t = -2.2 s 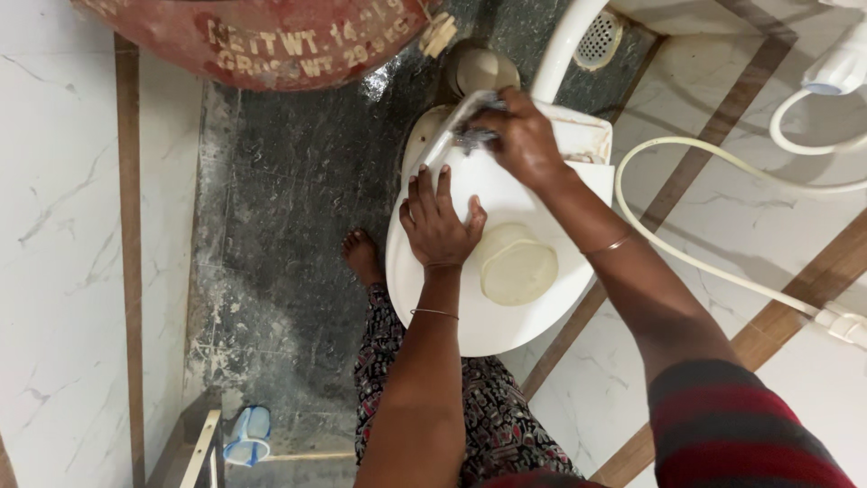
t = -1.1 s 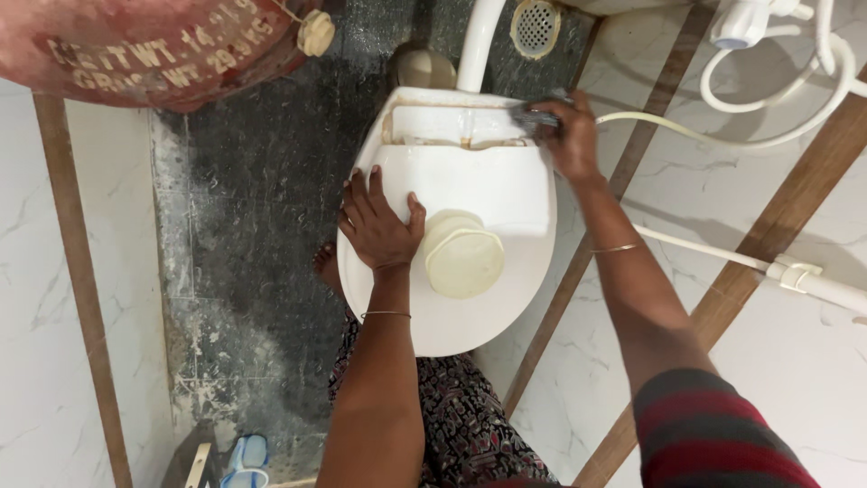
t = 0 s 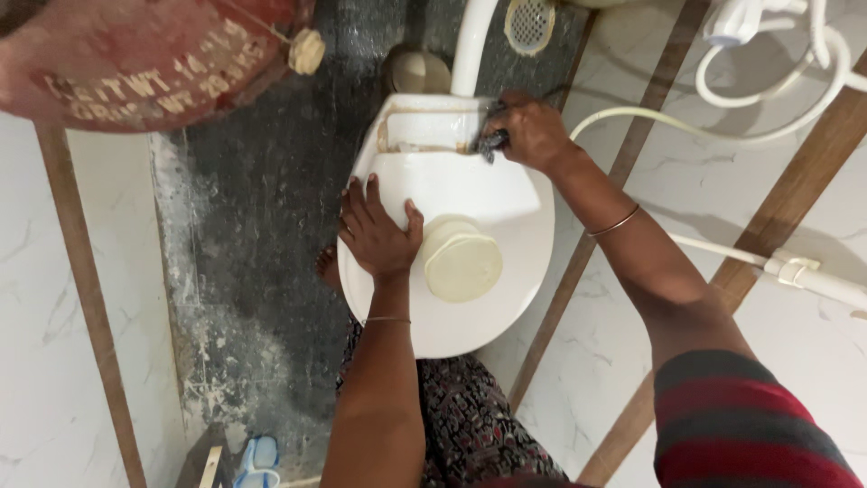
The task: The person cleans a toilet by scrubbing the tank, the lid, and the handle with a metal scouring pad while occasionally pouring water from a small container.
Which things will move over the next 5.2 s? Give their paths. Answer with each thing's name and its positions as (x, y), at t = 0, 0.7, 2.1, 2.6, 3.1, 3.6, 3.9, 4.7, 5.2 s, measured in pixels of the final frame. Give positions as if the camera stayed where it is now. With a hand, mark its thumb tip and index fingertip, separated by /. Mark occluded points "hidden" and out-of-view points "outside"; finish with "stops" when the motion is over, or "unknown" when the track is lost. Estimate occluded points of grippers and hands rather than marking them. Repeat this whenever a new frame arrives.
grey metal scouring pad: (492, 133) (507, 115) (539, 115) (537, 108) (443, 100) (417, 101) (536, 96) (462, 106) (543, 109)
right hand: (512, 144)/(490, 131) (521, 125)/(504, 109) (547, 122)/(538, 102) (549, 116)/(534, 97) (468, 103)/(449, 85) (441, 104)/(420, 86) (540, 109)/(540, 88) (476, 109)/(462, 91) (548, 122)/(547, 104)

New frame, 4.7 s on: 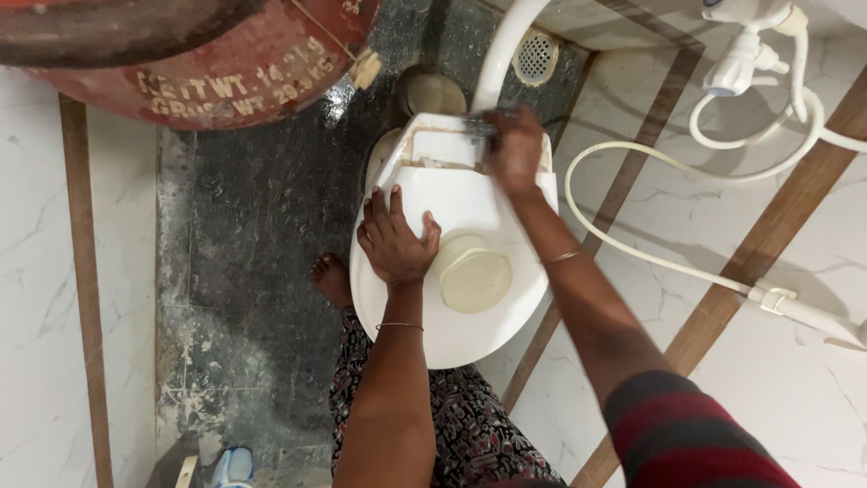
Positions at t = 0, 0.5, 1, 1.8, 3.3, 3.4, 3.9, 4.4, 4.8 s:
grey metal scouring pad: (485, 126) (557, 132) (534, 148) (457, 277) (475, 255) (470, 254) (497, 329) (497, 329) (493, 323)
left hand: (425, 213)/(392, 188) (421, 212)/(388, 189) (419, 213)/(387, 187) (416, 232)/(384, 203) (428, 363)/(419, 343) (420, 387)/(412, 370) outside outside outside
right hand: (496, 130)/(486, 112) (559, 144)/(559, 128) (526, 149)/(530, 143) (462, 277)/(459, 259) (486, 269)/(472, 243) (485, 260)/(469, 239) (522, 368)/(526, 354) (514, 439)/(513, 428) (481, 333)/(474, 304)

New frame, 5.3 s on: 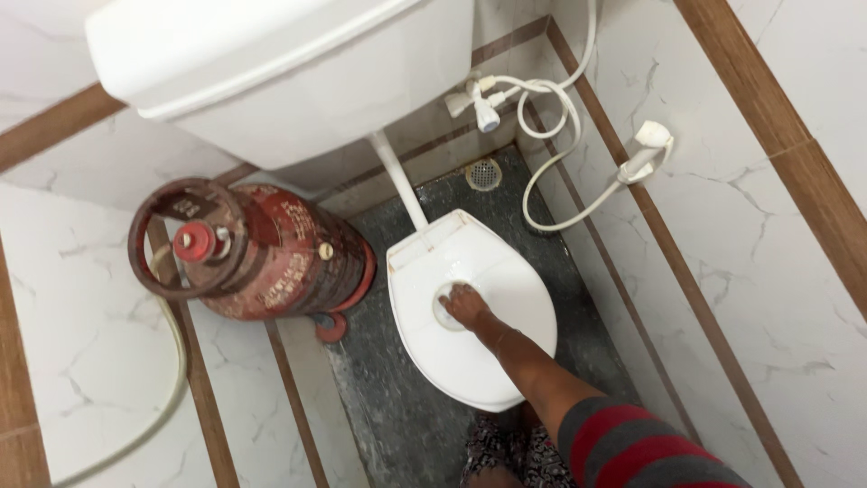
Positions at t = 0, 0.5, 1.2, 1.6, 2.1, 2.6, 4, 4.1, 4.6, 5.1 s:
grey metal scouring pad: (448, 298) (459, 312) outside outside outside outside (560, 41) (563, 40) (519, 92) (463, 94)
left hand: (508, 473)/(507, 468) (453, 307)/(453, 298) outside outside outside outside outside (433, 35)/outside (455, 261)/(411, 238) (459, 265)/(410, 233)
right hand: (455, 304)/(441, 292) (447, 304)/(444, 295) outside outside outside outside (531, 44)/(569, 32) (534, 43)/(572, 31) (514, 96)/(551, 91) (451, 106)/(468, 72)

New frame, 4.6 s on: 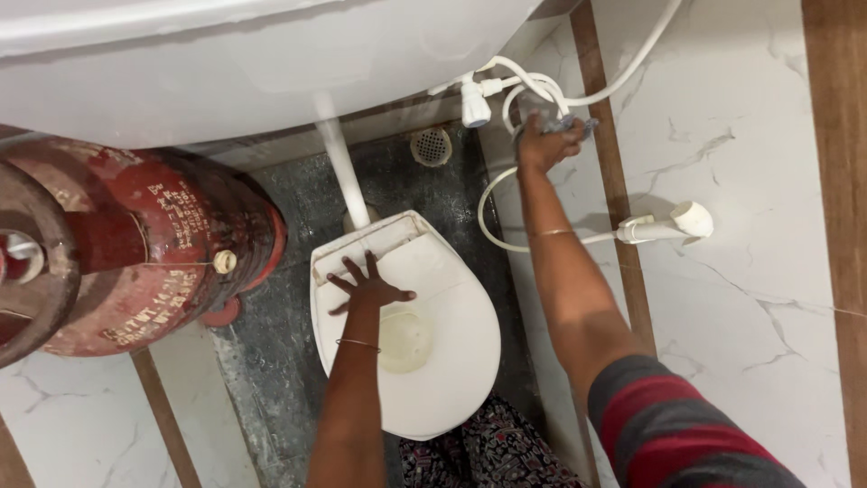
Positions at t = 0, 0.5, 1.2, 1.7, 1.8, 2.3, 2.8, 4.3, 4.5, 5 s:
grey metal scouring pad: (545, 115) (476, 91) (523, 163) (480, 97) (478, 96) (534, 81) (488, 104) (573, 72) (588, 97) (536, 104)
right hand: (536, 114)/(579, 121) (454, 98)/(486, 59) (523, 144)/(528, 148) (460, 108)/(503, 57) (464, 108)/(498, 61) (512, 79)/(528, 60) (473, 116)/(485, 83) (564, 117)/(559, 80) (565, 134)/(571, 111) (509, 121)/(525, 83)

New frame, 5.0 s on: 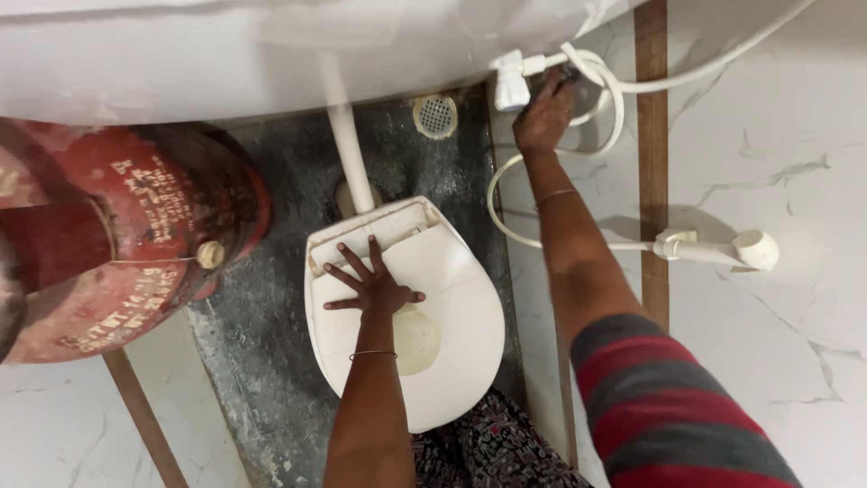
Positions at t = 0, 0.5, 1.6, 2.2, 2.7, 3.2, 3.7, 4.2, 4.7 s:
grey metal scouring pad: (566, 85) (561, 138) (498, 236) (587, 142) (543, 186) (488, 252) (470, 159) (462, 196) (527, 296)
left hand: (426, 296)/(367, 237) (420, 295)/(360, 238) (429, 296)/(366, 237) (430, 298)/(364, 240) (427, 302)/(363, 243) (429, 302)/(364, 238) (421, 287)/(351, 224) (414, 283)/(345, 219) (395, 289)/(324, 221)
right hand: (532, 102)/(558, 60) (553, 171)/(550, 145) (499, 238)/(486, 221) (586, 135)/(629, 135) (533, 186)/(549, 177) (488, 241)/(481, 235) (454, 202)/(454, 178) (461, 211)/(465, 204) (549, 279)/(543, 276)

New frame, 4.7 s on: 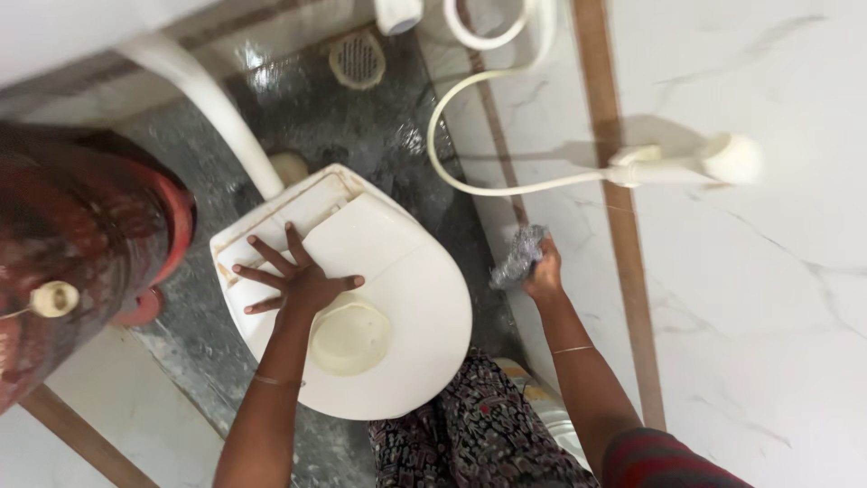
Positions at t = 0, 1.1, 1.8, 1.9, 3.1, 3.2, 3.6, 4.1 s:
grey metal scouring pad: (519, 256) (737, 445) outside outside outside outside outside outside
white bidet sprayer with hose: (684, 167) (731, 294) outside outside outside outside outside hidden
left hand: (365, 278)/(283, 225) (707, 337)/(688, 300) outside outside outside outside outside unknown
right hand: (539, 234)/(531, 232) (779, 459)/(731, 397) outside outside outside outside outside outside

